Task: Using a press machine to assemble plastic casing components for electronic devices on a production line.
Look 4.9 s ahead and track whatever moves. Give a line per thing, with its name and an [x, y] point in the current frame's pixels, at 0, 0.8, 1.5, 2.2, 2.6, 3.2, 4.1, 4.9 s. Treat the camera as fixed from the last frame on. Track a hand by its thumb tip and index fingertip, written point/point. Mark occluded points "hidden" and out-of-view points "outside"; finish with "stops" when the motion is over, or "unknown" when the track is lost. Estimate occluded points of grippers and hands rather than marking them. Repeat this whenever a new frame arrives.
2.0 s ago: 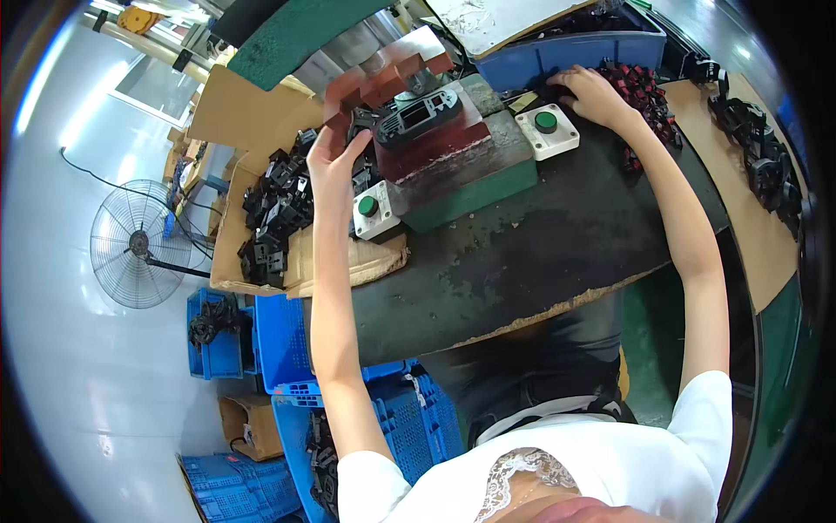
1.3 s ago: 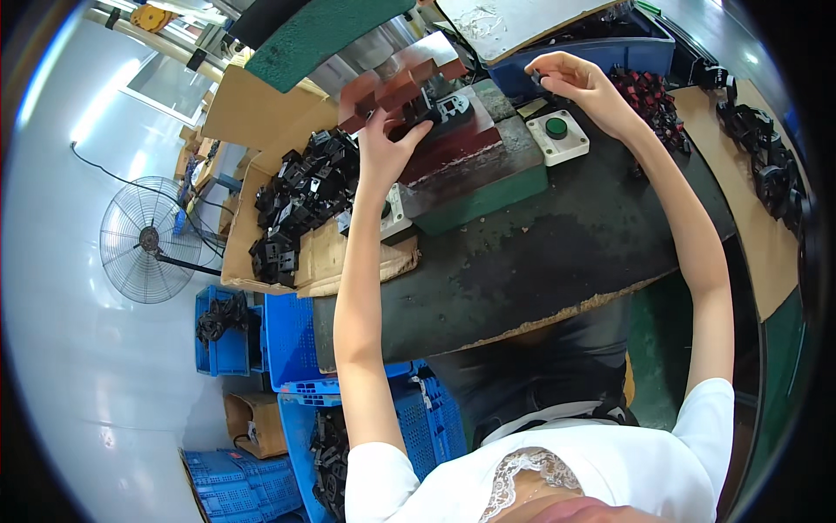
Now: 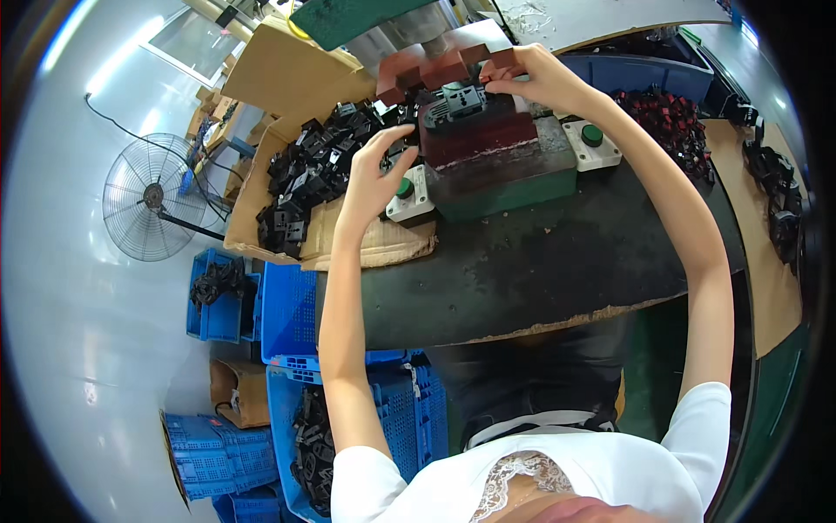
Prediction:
black oval plastic casing: [465, 107] [465, 107] [465, 107] [465, 107] [476, 107] [435, 152] [290, 316] hidden
black oval plastic casing: hidden hidden hidden hidden hidden [760, 167] [517, 173] [465, 106]
black square socket insert: [462, 101] [462, 101] [462, 101] [462, 101] [471, 102] [430, 154] [285, 320] hidden
small red rocker switch: [486, 82] [493, 89] [493, 93] [493, 93] [495, 94] [463, 135] [290, 300] hidden
left hand: [414, 153]/[411, 134] [416, 191]/[411, 181] [414, 195]/[403, 179] [408, 182]/[399, 174] [482, 122]/[453, 91] [453, 178]/[416, 133] [308, 322]/[275, 314] [312, 240]/[296, 229]
right hand: [492, 87]/[488, 73] [502, 93]/[493, 84] [603, 140]/[596, 123] [757, 170]/[763, 142] [768, 211]/[772, 200] [758, 175]/[764, 160] [524, 133]/[517, 159] [482, 115]/[481, 100]

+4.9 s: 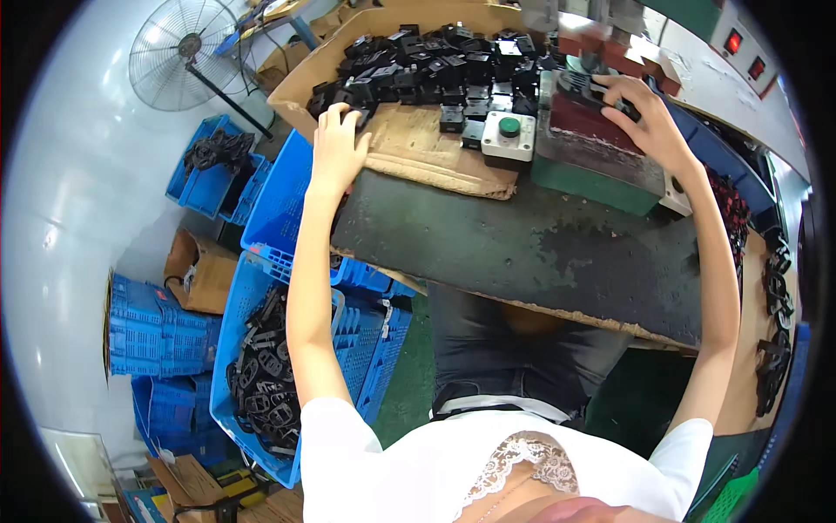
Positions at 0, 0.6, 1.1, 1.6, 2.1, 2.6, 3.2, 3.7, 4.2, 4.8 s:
black square socket insert: [353, 115] [361, 103] [527, 56] [576, 71] [600, 84] [602, 87] stops
small red rocker switch: hidden hidden hidden hidden [696, 161] [700, 162] [650, 102] [626, 96] stops
left hand: [369, 134]/[356, 116] [369, 114]/[350, 88] [540, 58]/[536, 37] [572, 88]/[572, 60] [594, 100]/[591, 73] [587, 96]/[590, 76] [594, 110]/[602, 90] [518, 133]/[516, 122] [525, 135]/[519, 124] [508, 129]/[507, 124]
right hand: [608, 110]/[613, 98] [665, 128]/[655, 104] [713, 181]/[714, 169] [688, 179]/[686, 162] [691, 165]/[694, 152] [697, 166]/[696, 152] [647, 109]/[641, 89] [628, 100]/[621, 88] [686, 170]/[689, 167] [675, 187]/[681, 180]

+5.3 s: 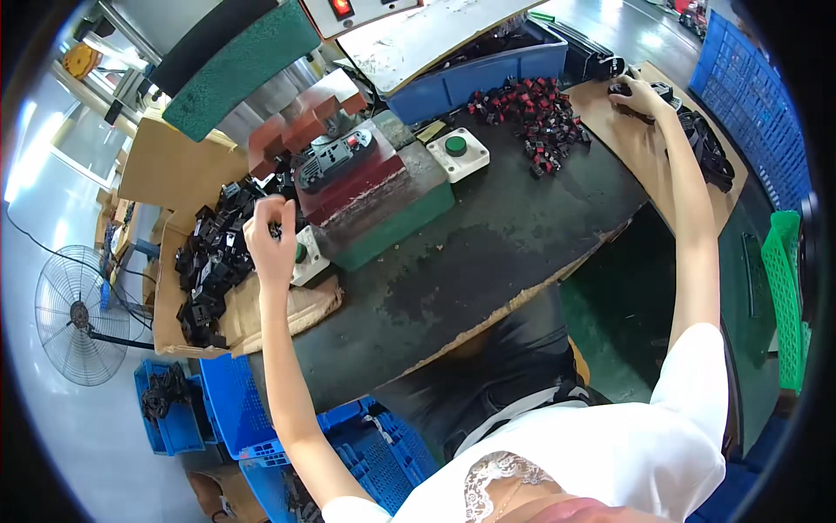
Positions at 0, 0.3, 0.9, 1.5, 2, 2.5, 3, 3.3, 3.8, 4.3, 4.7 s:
black oval plastic casing: [336, 160] [343, 154] [313, 200] [219, 333] hidden hidden hidden hidden hidden hidden hidden
black oval plastic casing: [630, 99] [622, 95] [422, 111] [345, 151] [331, 161] [332, 164] [337, 160] [342, 155] stops
black square socket insert: [333, 154] [340, 150] [304, 206] [215, 339] hidden hidden hidden hidden hidden hidden hidden
black square socket insert: hidden hidden hidden hidden hidden [223, 267] [260, 209] [285, 185] [330, 146] stops
small red rocker switch: [353, 143] [355, 140] [318, 190] [218, 324] hidden hidden hidden hidden hidden hidden hidden
left hand: [295, 203]/[285, 204] [347, 173]/[324, 145] [330, 220]/[293, 185] [241, 343]/[198, 323] [256, 298]/[242, 278] [217, 252]/[219, 259] [239, 212]/[247, 196] [299, 195]/[282, 165] [348, 154]/[317, 142] [340, 158]/[320, 138] [340, 164]/[328, 141]
right hand: [615, 100]/[618, 81] [622, 105]/[617, 90] [444, 85]/[434, 75] [349, 129]/[348, 124] [324, 171]/[315, 148] [322, 176]/[315, 150] [341, 175]/[323, 144] [365, 146]/[346, 107] [476, 105]/[471, 99] [480, 111]/[470, 99] [480, 113]/[467, 104]

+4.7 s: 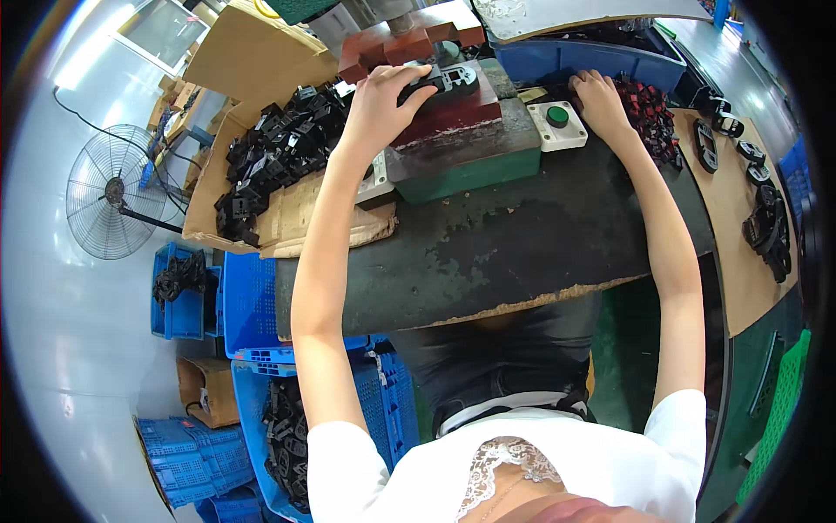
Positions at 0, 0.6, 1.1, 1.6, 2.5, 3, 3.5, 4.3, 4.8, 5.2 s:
black oval plastic casing: [439, 88] [439, 88] [439, 88] [439, 88] [439, 88] [442, 87] [445, 86] [393, 118] [235, 261] hidden
black oval plastic casing: [705, 145] [705, 145] [705, 145] [705, 145] [705, 145] [705, 145] [707, 147] [528, 81] [412, 95] [440, 91]
black square socket insert: [426, 77] [431, 79] [428, 80] [428, 80] [428, 80] [433, 81] [438, 82] [391, 119] [233, 263] hidden
small red rocker switch: [575, 85] [564, 80] [489, 56] [466, 66] [461, 71] [461, 73] [460, 76] [424, 103] [243, 245] hidden
left hand: [432, 95]/[426, 69] [427, 93]/[425, 76] [395, 108]/[394, 82] [369, 175]/[364, 165] [382, 173]/[380, 157] [381, 175]/[373, 169] [447, 106]/[419, 65] [389, 145]/[366, 103] [245, 278]/[218, 262] [239, 286]/[220, 288]
right hand: [583, 96]/[573, 83] [569, 71]/[575, 82] [501, 60]/[486, 51] [473, 68]/[462, 63] [569, 124]/[561, 108] [577, 131]/[565, 111] [724, 171]/[713, 148] [542, 104]/[536, 87] [435, 101]/[427, 89] [448, 107]/[466, 77]

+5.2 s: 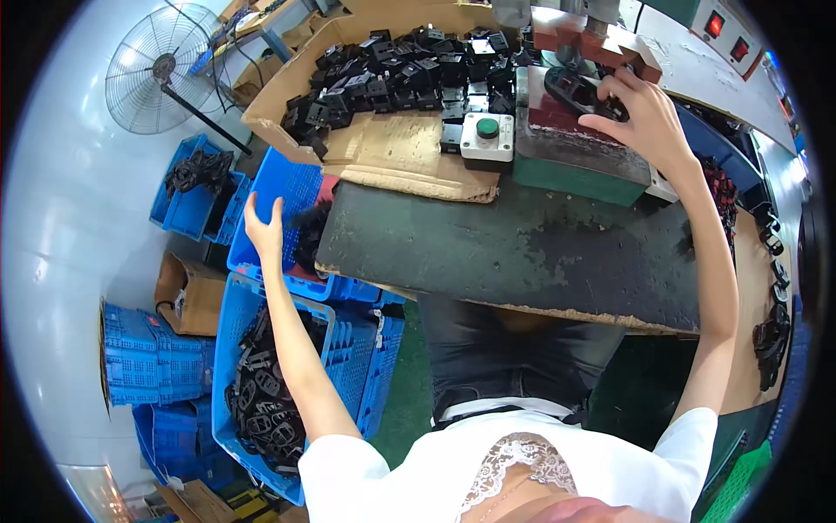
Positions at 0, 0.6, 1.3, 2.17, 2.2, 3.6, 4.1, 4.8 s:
black oval plastic casing: [584, 97] [583, 96] [550, 80] [578, 90] stops
black square socket insert: hidden [356, 86] [343, 82] [478, 59] [481, 56] [579, 78] [582, 83] [584, 84]
small red rocker switch: hidden hidden hidden hidden hidden [692, 158] [686, 124] [605, 85]
left hand: [277, 196]/[254, 191] [351, 96]/[354, 73] [355, 97]/[353, 79] [463, 38]/[466, 31] [473, 41]/[472, 30] [567, 92]/[574, 70] [566, 91]/[578, 79] [486, 121]/[494, 106]
right hand: [588, 114]/[610, 98] [610, 123]/[597, 103] [549, 102]/[536, 62] [702, 151]/[703, 139] [700, 156]/[700, 147] [680, 155]/[687, 148] [680, 131]/[678, 114] [606, 90]/[603, 81]

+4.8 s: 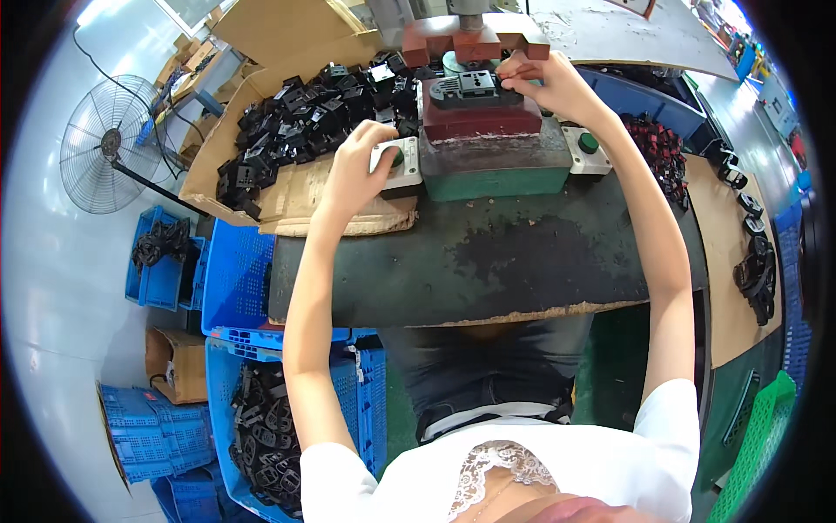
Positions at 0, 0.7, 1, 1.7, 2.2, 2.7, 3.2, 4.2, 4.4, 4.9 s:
black oval plastic casing: [475, 90] [475, 90] [475, 90] [475, 90] [475, 90] [475, 90] [473, 80] [325, 186] [319, 193] [286, 223]
black oval plastic casing: hidden hidden hidden hidden hidden hidden hidden [726, 161] [685, 122] [472, 123]
black square socket insert: [475, 82] [475, 82] [475, 82] [475, 82] [475, 82] [475, 82] [471, 78] [311, 192] [309, 198] [278, 226]
small red rocker switch: [503, 77] [507, 79] [508, 81] [503, 84] [503, 84] [503, 84] [499, 73] [333, 173] [335, 182] [296, 211]
left hand: [392, 148]/[396, 132] [398, 152]/[398, 142] [396, 151]/[398, 145] [392, 153]/[395, 148] [390, 157]/[393, 152] [395, 130]/[397, 122] [469, 106]/[451, 60] [337, 218]/[295, 146] [338, 215]/[259, 148] [297, 240]/[238, 186]
right hand: [508, 81]/[503, 73] [516, 82]/[510, 73] [519, 84]/[512, 74] [596, 151]/[599, 138] [590, 151]/[597, 141] [752, 213]/[762, 199] [740, 219]/[749, 203] [716, 157]/[727, 144] [669, 121]/[680, 95] [488, 139]/[445, 83]

